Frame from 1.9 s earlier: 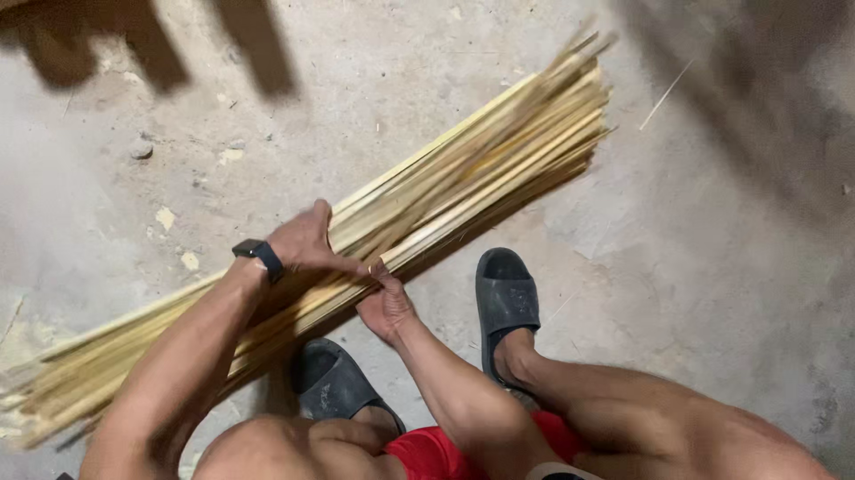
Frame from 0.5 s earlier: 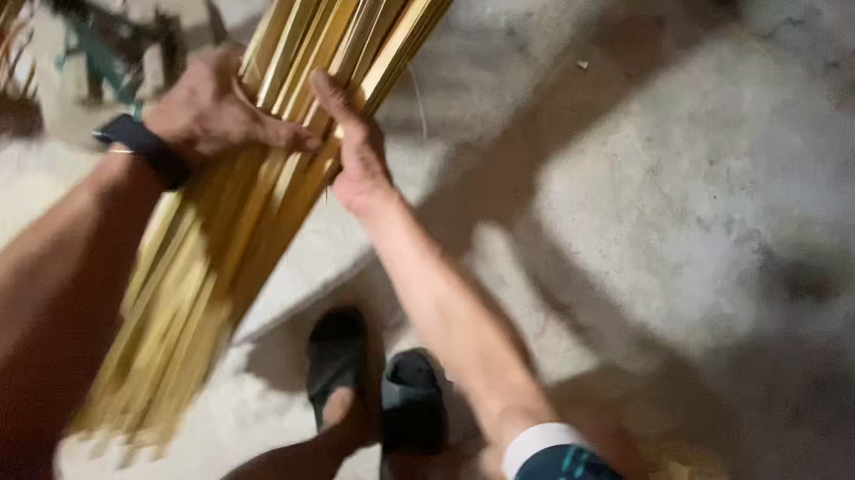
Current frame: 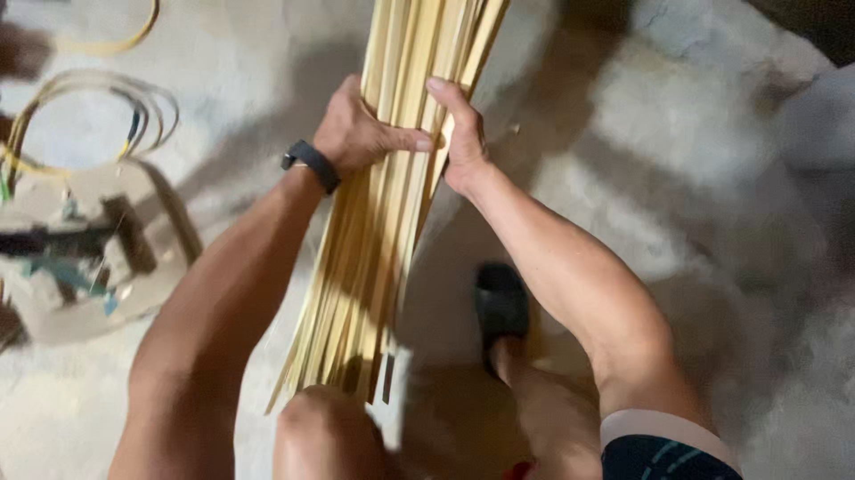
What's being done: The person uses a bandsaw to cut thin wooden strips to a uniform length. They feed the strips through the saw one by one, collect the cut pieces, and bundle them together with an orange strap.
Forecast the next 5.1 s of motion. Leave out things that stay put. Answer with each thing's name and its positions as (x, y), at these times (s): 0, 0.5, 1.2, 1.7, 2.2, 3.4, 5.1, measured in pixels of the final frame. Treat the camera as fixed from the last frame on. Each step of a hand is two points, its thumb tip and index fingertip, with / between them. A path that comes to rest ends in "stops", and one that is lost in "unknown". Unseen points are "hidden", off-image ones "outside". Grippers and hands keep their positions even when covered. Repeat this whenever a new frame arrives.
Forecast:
long bundle of wooden strips: (407, 113) (496, 34) (298, 287) stops
left hand: (430, 137)/(395, 78) (489, 93)/(429, 53) (342, 253)/(291, 221) outside outside outside outside
right hand: (436, 86)/(411, 83) (504, 39)/(516, 46) (440, 34)/(452, 11) (223, 365)/(211, 357) (183, 459)/(171, 443) outside unknown

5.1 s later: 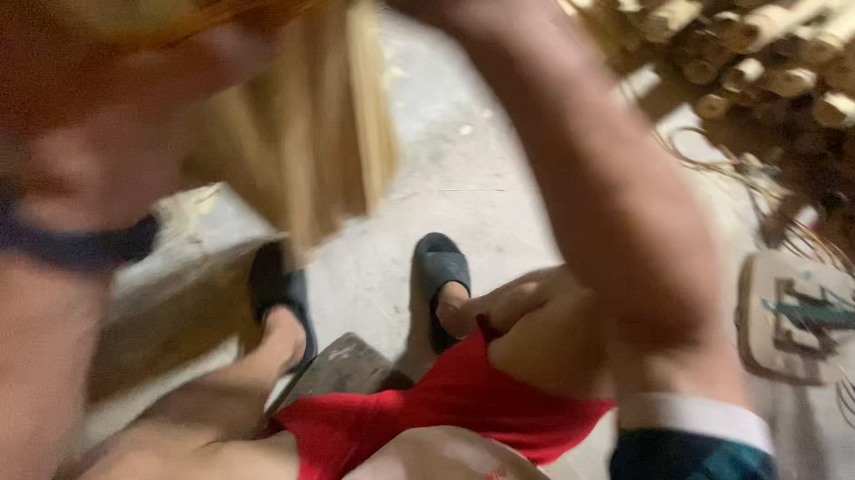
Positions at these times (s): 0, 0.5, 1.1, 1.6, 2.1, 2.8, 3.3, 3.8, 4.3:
large bundle of wooden strips: (274, 80) (588, 89) (566, 152) (548, 160) (534, 165) (595, 145) (569, 166) (567, 171) (562, 173)
orange strap: hidden hidden (580, 163) (559, 178) (547, 185) (634, 139) (594, 171) (593, 189) (592, 188)
left hand: (238, 71)/(203, 27) (608, 144)/(581, 121) (538, 166)/(512, 148) (509, 181)/(571, 148) (517, 160)/(581, 128) (540, 138)/(564, 121) (507, 182)/(535, 146) (503, 172)/(556, 126) (499, 176)/(546, 134)

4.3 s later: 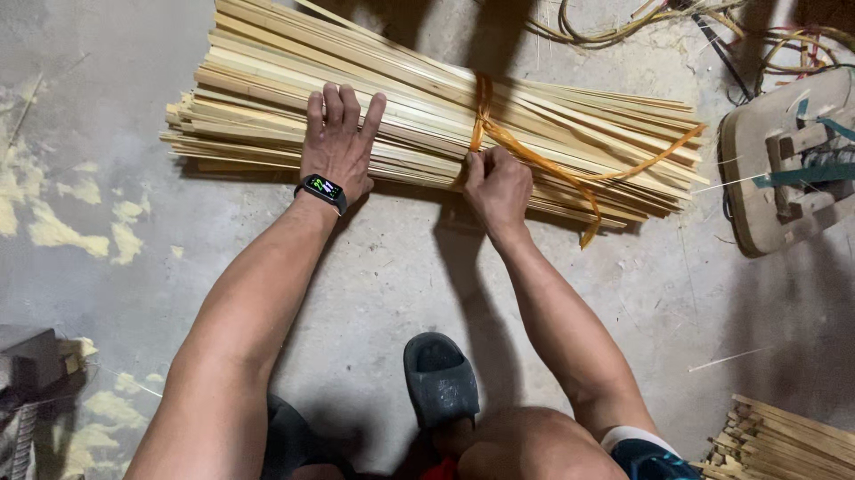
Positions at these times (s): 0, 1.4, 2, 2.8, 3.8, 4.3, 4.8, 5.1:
large bundle of wooden strips: (434, 127) (430, 134) (432, 122) (433, 120) (433, 123) (435, 103) (435, 110) (437, 111)
orange strap: (484, 127) (445, 189) (436, 135) (641, 153) (718, 64) (603, 11) stops
left hand: (361, 177)/(377, 92) (357, 135)/(385, 77) (356, 131)/(385, 65) (399, 139)/(433, 94) (369, 148)/(417, 95) (392, 227)/(340, 185) (368, 254)/(343, 232) (354, 238)/(337, 223)
right hand: (472, 153)/(479, 167) (446, 342)/(442, 330) (471, 135)/(467, 156) (705, 244)/(712, 252) (788, 22)/(799, 25) (417, 156)/(421, 80) (429, 146)/(418, 111) (436, 148)/(428, 123)

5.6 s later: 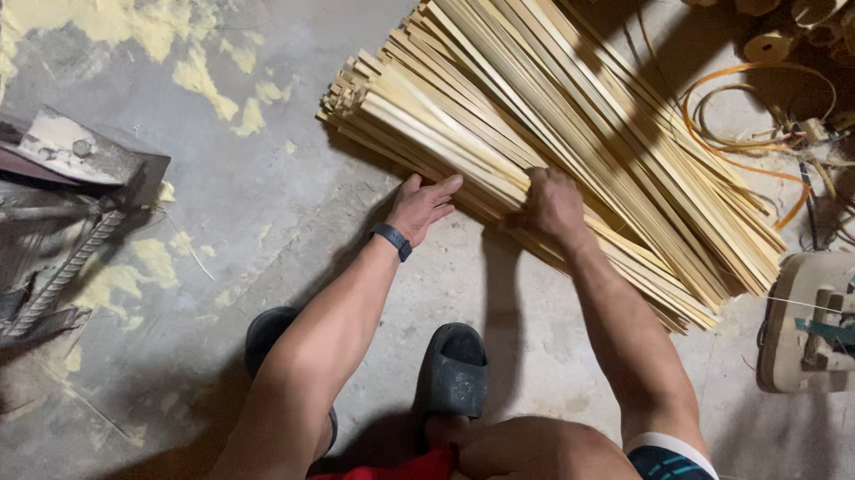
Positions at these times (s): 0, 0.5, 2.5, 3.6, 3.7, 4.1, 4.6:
handful of wooden strips: (514, 200) (625, 115) (368, 296) (287, 278) (285, 273) (310, 270) (287, 289)
thin wooden strip: hidden hidden hidden (247, 208) (236, 191) (181, 175) (345, 231)
left hand: (455, 180)/(422, 175) (474, 157)/(462, 157) (65, 223)/(85, 143) (212, 218)/(232, 214) (222, 227)/(246, 216) (231, 212)/(245, 203) (211, 235)/(223, 226)
right hand: (512, 210)/(535, 186) (616, 171)/(641, 131) (464, 336)/(483, 324) (260, 217)/(253, 206) (241, 197)/(240, 193) (183, 185)/(188, 184) (352, 197)/(354, 163)

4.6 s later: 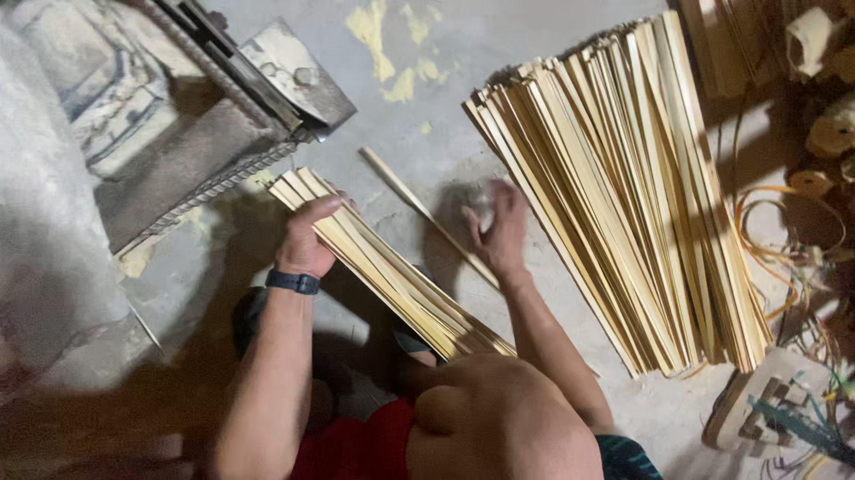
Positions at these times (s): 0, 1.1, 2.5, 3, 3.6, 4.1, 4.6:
handful of wooden strips: (387, 273) (393, 253) (394, 242) (386, 246) stops
thin wooden strip: (448, 233) hidden hidden hidden hidden (464, 222) (464, 222)
thin wooden strip: hidden (388, 202) (345, 131) hidden hidden hidden hidden
thin wooden strip: hidden hidden hidden (376, 197) (340, 137) (397, 184) hidden
left hand: (334, 201)/(341, 193) (347, 180)/(365, 174) (342, 167)/(344, 162) (340, 170)/(347, 163) (340, 166)/(353, 157) (344, 171)/(351, 163) (336, 169)/(342, 161)
right hand: (465, 206)/(480, 176) (394, 218)/(394, 207) (350, 141)/(359, 150) (387, 201)/(380, 196) (347, 156)/(343, 135) (401, 201)/(398, 185) (341, 153)/(344, 146)

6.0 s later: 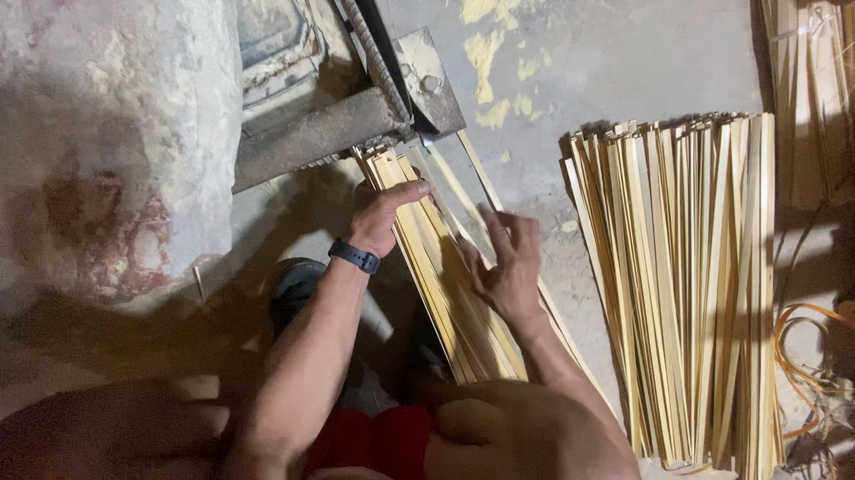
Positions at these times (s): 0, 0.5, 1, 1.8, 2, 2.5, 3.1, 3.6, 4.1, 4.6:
thin wooden strip: hidden (471, 212) (455, 180) hidden hidden hidden hidden hidden hidden hidden
thin wooden strip: hidden hidden hidden (457, 189) (439, 159) hidden hidden hidden hidden hidden
thin wooden strip: hidden hidden hidden hidden hidden (456, 226) (448, 175) hidden hidden hidden
thin wooden strip: hidden hidden hidden hidden hidden hidden hidden (457, 232) (455, 185) (482, 231)
left hand: (421, 185)/(431, 182) (416, 193)/(431, 185) (418, 189)/(426, 185) (424, 196)/(428, 172) (416, 196)/(423, 184) (442, 191)/(437, 196) (424, 193)/(410, 183) (432, 206)/(437, 188) (417, 209)/(435, 193) (427, 198)/(427, 191)
right hand: (473, 234)/(482, 208) (466, 227)/(474, 205) (458, 197)/(455, 188) (460, 202)/(458, 193) (437, 171)/(436, 163) (458, 232)/(454, 223) (450, 194)/(452, 172) (463, 244)/(462, 243) (463, 197)/(464, 187) (477, 232)/(481, 216)

